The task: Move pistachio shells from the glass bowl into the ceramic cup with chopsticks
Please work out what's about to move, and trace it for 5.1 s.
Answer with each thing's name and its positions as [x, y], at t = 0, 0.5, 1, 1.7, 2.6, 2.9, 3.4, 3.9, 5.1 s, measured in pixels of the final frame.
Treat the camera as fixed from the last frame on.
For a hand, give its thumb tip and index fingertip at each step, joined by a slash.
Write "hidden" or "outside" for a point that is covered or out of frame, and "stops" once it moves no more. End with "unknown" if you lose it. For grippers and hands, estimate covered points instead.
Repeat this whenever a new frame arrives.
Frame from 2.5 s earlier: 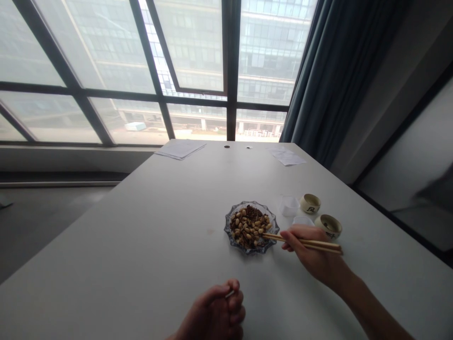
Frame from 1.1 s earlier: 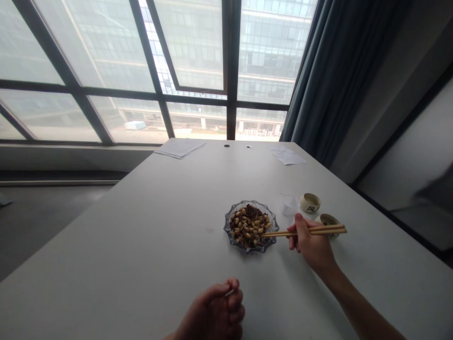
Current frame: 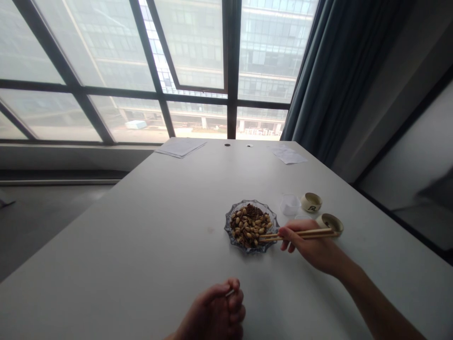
pair of wooden chopsticks: [297, 235] [297, 234] [298, 233] [307, 232] [401, 258] [403, 255] [309, 229] [297, 227] hidden
left hand: [230, 290]/[235, 291] [228, 288]/[235, 288] [229, 289]/[234, 288] [229, 288]/[234, 287] [230, 279]/[237, 278] [230, 282]/[237, 280] [228, 289]/[234, 290] [229, 290]/[234, 291] [227, 286]/[233, 287]
right hand: [278, 229]/[282, 248] [279, 232]/[281, 245] [281, 228]/[285, 245] [301, 215]/[294, 231] [400, 241]/[385, 246] [406, 239]/[394, 244] [292, 221]/[290, 233] [280, 217]/[281, 232] unknown

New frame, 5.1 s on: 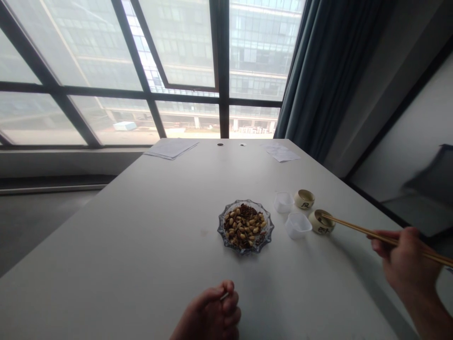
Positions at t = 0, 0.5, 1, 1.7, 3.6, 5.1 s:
pair of wooden chopsticks: hidden [392, 250] [386, 240] [289, 224] hidden [291, 233]

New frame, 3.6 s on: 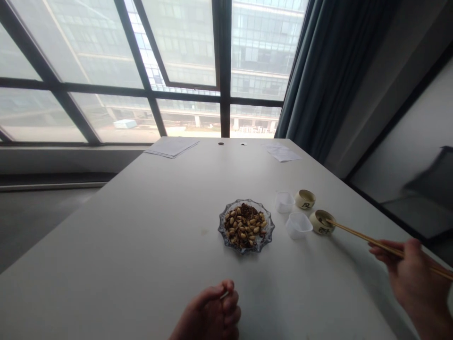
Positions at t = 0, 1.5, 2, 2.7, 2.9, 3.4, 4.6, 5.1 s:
pair of wooden chopsticks: hidden [291, 232] [292, 233] [296, 235] [296, 235] [298, 232] [392, 238] [291, 230]

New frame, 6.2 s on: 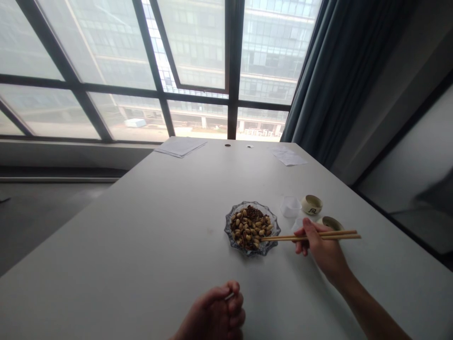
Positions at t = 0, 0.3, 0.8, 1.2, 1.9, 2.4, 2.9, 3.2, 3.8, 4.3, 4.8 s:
pair of wooden chopsticks: [310, 237] [309, 238] [303, 235] [307, 236] [303, 238] [304, 238] [308, 240] [333, 241] [405, 262] [351, 238] [302, 217]
right hand: [301, 218]/[296, 236] [290, 226]/[288, 240] [287, 223]/[285, 241] [287, 227]/[290, 245] [284, 226]/[286, 243] [287, 224]/[289, 245] [298, 224]/[292, 239] [329, 223]/[315, 234] [398, 243]/[388, 249] [325, 220]/[319, 231] [280, 207]/[284, 221]

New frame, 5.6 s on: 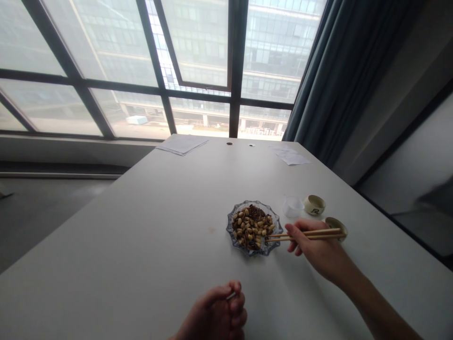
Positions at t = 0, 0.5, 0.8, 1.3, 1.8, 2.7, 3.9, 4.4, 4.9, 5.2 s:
pair of wooden chopsticks: [306, 235] [308, 238] [320, 240] [406, 261] [409, 260] [300, 236] [308, 244] [315, 243] [410, 263] [410, 272]
right hand: [285, 224]/[290, 243] [291, 221]/[291, 240] [314, 220]/[306, 237] [414, 245]/[394, 251] [417, 249]/[401, 251] [278, 227]/[286, 246] [289, 229]/[289, 248] [306, 224]/[298, 240] [413, 245]/[395, 252] [400, 251]/[390, 255]

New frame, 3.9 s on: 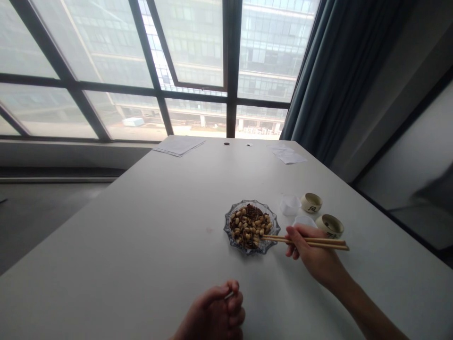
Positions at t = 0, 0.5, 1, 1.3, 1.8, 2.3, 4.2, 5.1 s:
pair of wooden chopsticks: [305, 242] [312, 241] [404, 258] [405, 266] [347, 250] [303, 243] hidden [410, 278]
right hand: [286, 227]/[287, 246] [302, 222]/[296, 238] [408, 240]/[391, 248] [395, 246]/[386, 251] [331, 234]/[321, 237] [291, 231]/[286, 242] unknown

